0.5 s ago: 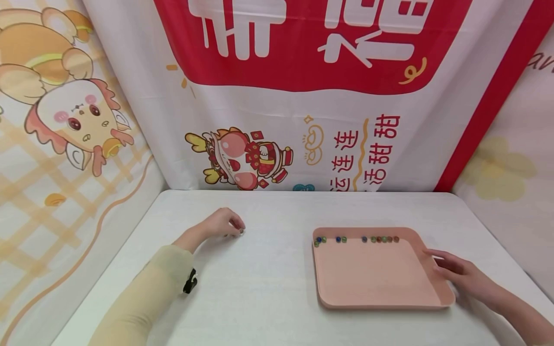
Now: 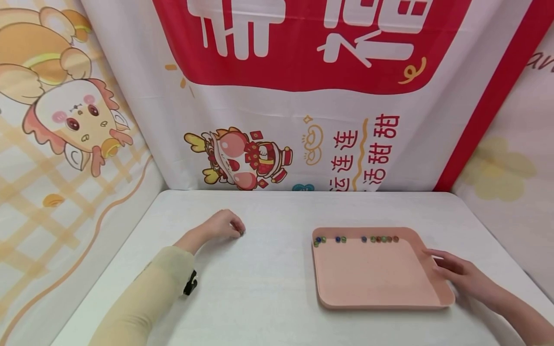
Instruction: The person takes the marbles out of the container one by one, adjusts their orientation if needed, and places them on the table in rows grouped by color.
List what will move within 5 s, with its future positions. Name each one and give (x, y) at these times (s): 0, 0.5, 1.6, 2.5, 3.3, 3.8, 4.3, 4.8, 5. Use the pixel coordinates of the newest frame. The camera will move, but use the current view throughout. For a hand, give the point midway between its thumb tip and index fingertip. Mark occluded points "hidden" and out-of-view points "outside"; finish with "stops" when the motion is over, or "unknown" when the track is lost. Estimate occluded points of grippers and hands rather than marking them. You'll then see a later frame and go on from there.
left hand: (238, 233) (238, 234) (260, 209) (345, 223) (379, 239) (370, 243) (371, 241) (373, 247) (373, 246)

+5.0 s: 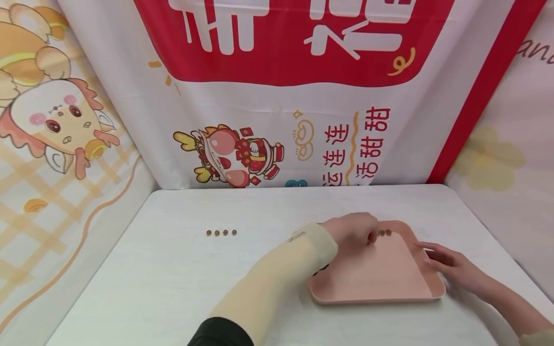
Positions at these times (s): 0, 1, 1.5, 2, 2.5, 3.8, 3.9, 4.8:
red glass marble: (370, 242) (357, 239) (334, 234) (309, 232) (280, 222) (242, 228) (243, 228) hidden
left hand: (365, 241) (357, 240) (333, 236) (306, 233) (279, 224) (240, 228) (240, 229) (240, 233)

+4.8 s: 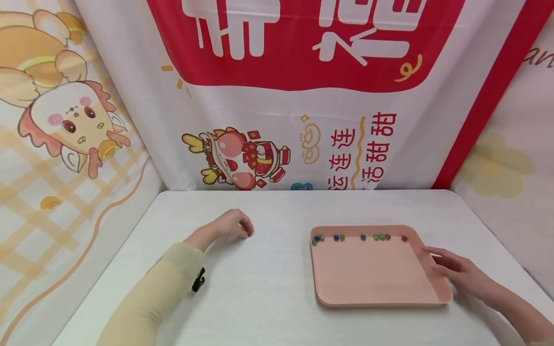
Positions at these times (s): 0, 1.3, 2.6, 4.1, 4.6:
left hand: (246, 234) (281, 218) (365, 233) (386, 239) (383, 242)

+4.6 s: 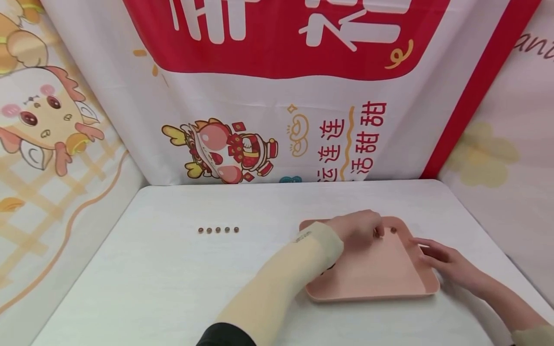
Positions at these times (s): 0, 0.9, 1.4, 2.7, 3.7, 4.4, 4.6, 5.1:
red glass marble: (377, 234) (373, 238) (371, 232) (298, 220) (243, 216) (245, 228) (245, 228) hidden
left hand: (373, 235) (367, 237) (368, 232) (296, 221) (241, 217) (242, 228) stops

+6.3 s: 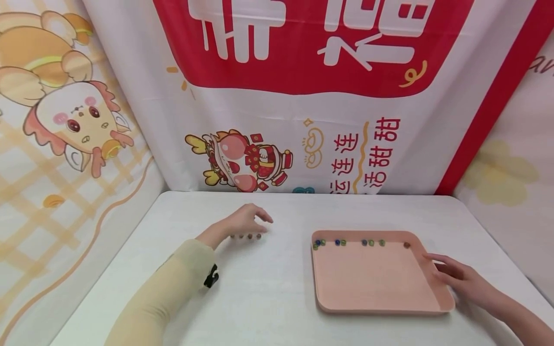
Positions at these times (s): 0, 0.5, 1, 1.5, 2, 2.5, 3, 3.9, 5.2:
left hand: (267, 226) (313, 217) (356, 222) (388, 235) (400, 244) (405, 251) (405, 253) (399, 253) (403, 241)

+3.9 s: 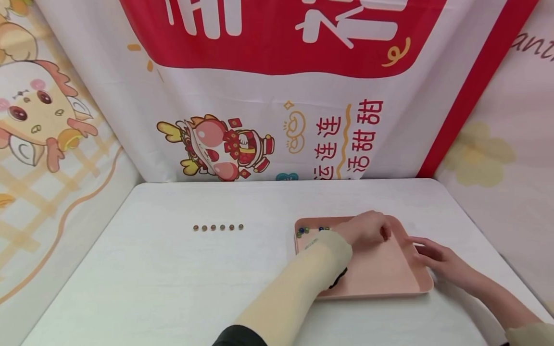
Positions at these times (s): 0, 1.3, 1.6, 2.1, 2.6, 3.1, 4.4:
red glass marble: (386, 236) (387, 224) (376, 224) (349, 221) (310, 214) (272, 206) (252, 218)
left hand: (381, 239) (385, 227) (373, 226) (346, 223) (307, 215) (270, 207) (249, 217)

